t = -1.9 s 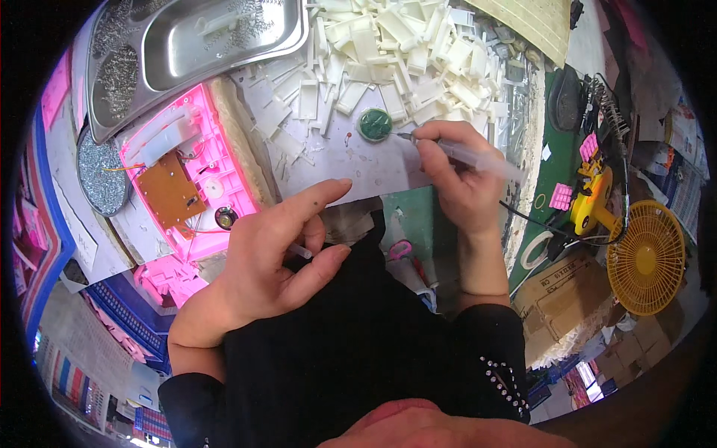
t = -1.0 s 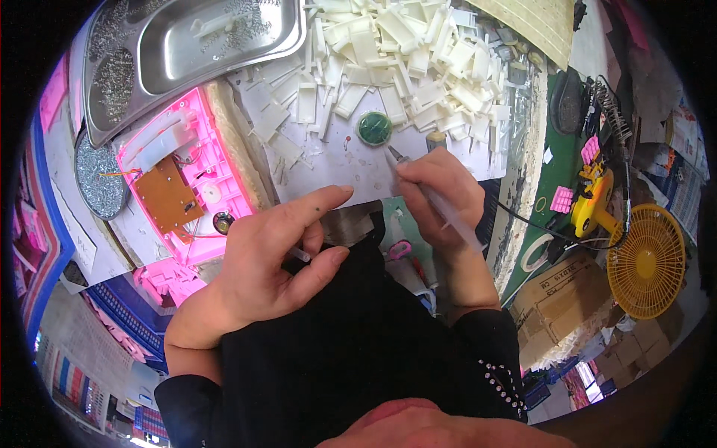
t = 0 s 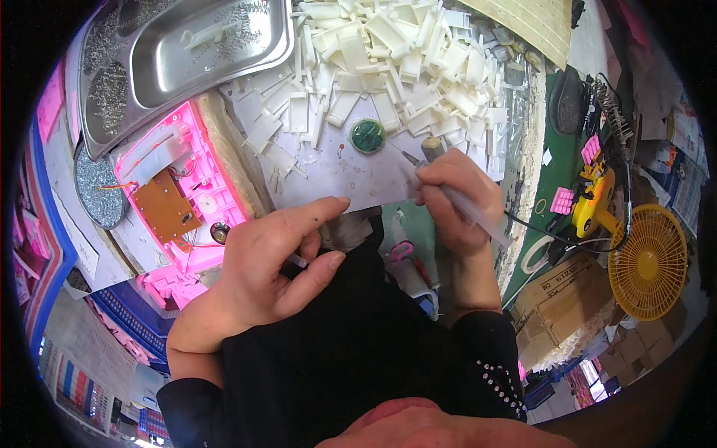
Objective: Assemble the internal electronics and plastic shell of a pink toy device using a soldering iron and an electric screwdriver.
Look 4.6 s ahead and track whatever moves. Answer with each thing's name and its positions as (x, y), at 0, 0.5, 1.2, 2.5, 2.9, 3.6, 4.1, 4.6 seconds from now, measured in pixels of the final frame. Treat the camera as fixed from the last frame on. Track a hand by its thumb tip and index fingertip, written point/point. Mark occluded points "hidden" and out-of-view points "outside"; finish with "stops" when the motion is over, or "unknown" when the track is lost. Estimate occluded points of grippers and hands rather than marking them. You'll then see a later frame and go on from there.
clear plastic syringe: (459, 202) (476, 180) (480, 184) (491, 204) (480, 306) (430, 357) (411, 396) (395, 394)
clear needle cap: (297, 261) (293, 261) (290, 262) (299, 253) (300, 272) (303, 302) (270, 312) (305, 320)
left hand: (329, 256)/(341, 203) (327, 254)/(339, 202) (323, 254)/(334, 203) (298, 264)/(318, 241) (290, 271)/(299, 257) (292, 307)/(304, 297) (254, 309)/(261, 293) (269, 307)/(282, 302)
right hand: (417, 186)/(418, 172) (423, 177)/(422, 164) (423, 175)/(424, 161) (463, 193)/(461, 169) (470, 312)/(462, 278) (403, 363)/(381, 326) (374, 386)/(369, 370) (351, 367)/(350, 376)

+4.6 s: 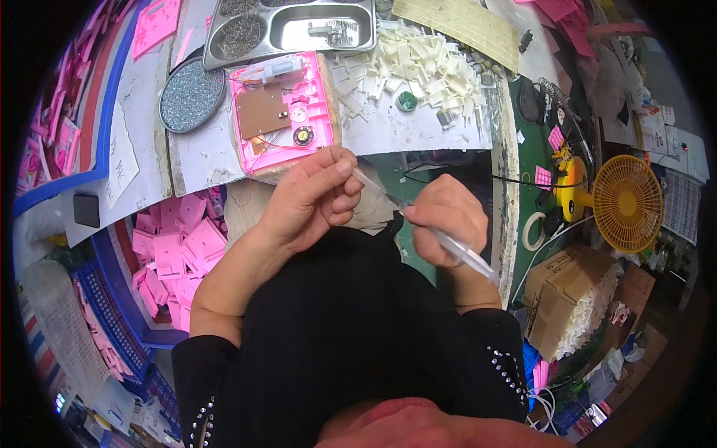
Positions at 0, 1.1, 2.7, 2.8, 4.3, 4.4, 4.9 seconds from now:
left hand: (345, 159)/(352, 166) (308, 224)/(328, 156) (211, 215)/(222, 214) (208, 214)/(219, 215) (264, 140)/(262, 136) (268, 134)/(267, 128) (284, 113)/(286, 96)

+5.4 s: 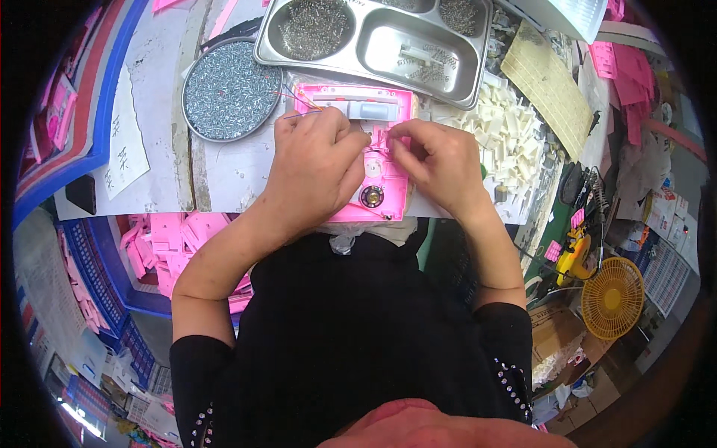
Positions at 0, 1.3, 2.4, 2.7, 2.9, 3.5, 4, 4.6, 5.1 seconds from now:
white plastic lever piece: hidden hidden hidden hidden hidden (512, 149) (403, 212) (380, 216) (404, 171)
left hand: (358, 158)/(365, 142) (348, 153)/(352, 144) (353, 165)/(356, 151) (354, 182)/(379, 154) (337, 178)/(353, 150) (404, 57)/(403, 50) (354, 189)/(355, 183) (357, 207)/(354, 196) (338, 202)/(341, 191)
right hand: (394, 145)/(395, 134) (382, 143)/(378, 134) (418, 153)/(398, 135) (478, 147)/(483, 134) (482, 142)/(487, 126) (507, 161)/(522, 151) (411, 225)/(415, 205) (395, 234)/(393, 216) (422, 185)/(423, 166)

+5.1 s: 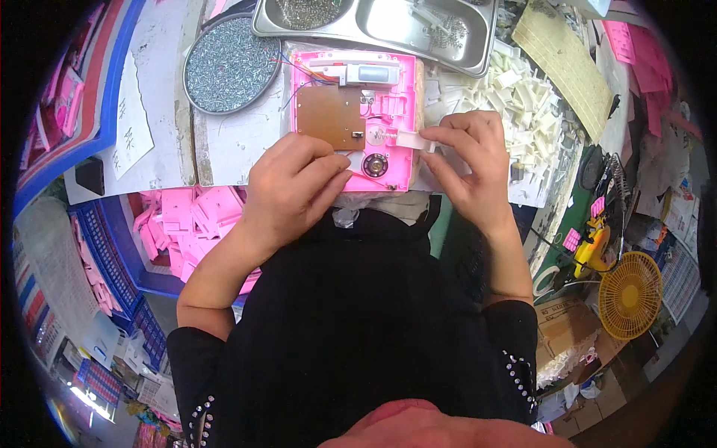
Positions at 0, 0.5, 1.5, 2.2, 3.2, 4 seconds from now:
white plastic lever piece: (410, 140) (392, 140) (384, 140) hidden (389, 138) (389, 138)
left hand: (340, 172)/(342, 160) (349, 163)/(352, 144) (365, 154)/(367, 137) (383, 129)/(382, 110) (339, 124)/(329, 115) (445, 72)/(439, 52)
right hand: (430, 156)/(430, 134) (411, 151)/(408, 133) (399, 144)/(409, 136) (408, 123)/(412, 124) (508, 30)/(517, 24) (511, 41)/(521, 22)

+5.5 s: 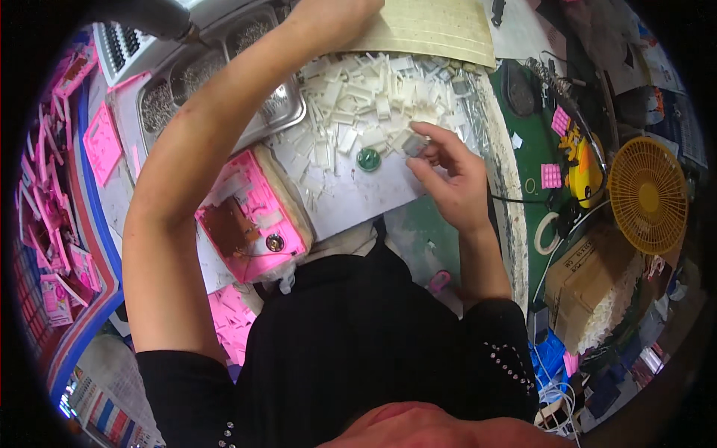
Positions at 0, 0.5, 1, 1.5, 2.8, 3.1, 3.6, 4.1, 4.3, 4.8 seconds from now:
small silver motor: (414, 144) (381, 155) (339, 201) (301, 227) (284, 249) (286, 251) (281, 244) (281, 240) (281, 239) (275, 184)
left hand: (367, 23)/(366, 9) (245, 193)/(250, 184) (295, 245)/(295, 237) (294, 246)/(281, 225) (277, 254)/(266, 250) (277, 255)/(266, 249) (274, 250)/(263, 246) (277, 252)/(264, 251) (277, 250)/(264, 250) (271, 230)/(265, 222)
right hand: (410, 165)/(412, 125) (387, 162)/(377, 139) (345, 218)/(330, 178) (309, 239)/(288, 210) (300, 254)/(278, 244) (303, 254)/(279, 246) (303, 248)/(276, 240) (305, 251)/(276, 245) (306, 240)/(278, 234) (291, 186)/(271, 171)

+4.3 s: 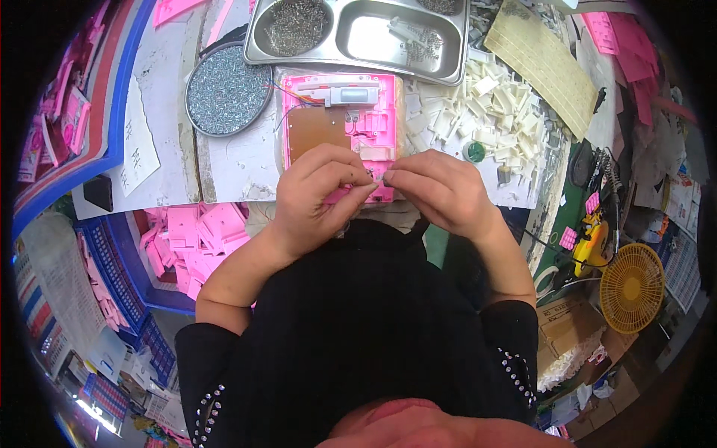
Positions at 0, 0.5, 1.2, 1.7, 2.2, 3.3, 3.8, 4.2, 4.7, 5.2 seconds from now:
small silver motor: (388, 178) (405, 124) (380, 124) hidden hidden (377, 123) stops
black soldering iron: (615, 202) (615, 202) (615, 202) (615, 202) (615, 202) (615, 202) (615, 202) (617, 236) (453, 181) (448, 179)
left hand: (369, 188)/(361, 180) (362, 163)/(365, 153) (339, 162)/(344, 139) (315, 140)/(310, 132) (291, 130)/(283, 121) (352, 123)/(360, 120) (362, 131)/(360, 122) (365, 135)/(365, 128) stops
right hand: (405, 192)/(391, 172) (411, 134)/(411, 109) (391, 133)/(390, 116) (350, 125)/(341, 109) (320, 111)/(318, 101) (389, 137)/(390, 127) (599, 244)/(595, 235) (615, 266)/(614, 256) (449, 200)/(469, 188) (440, 199)/(459, 186)

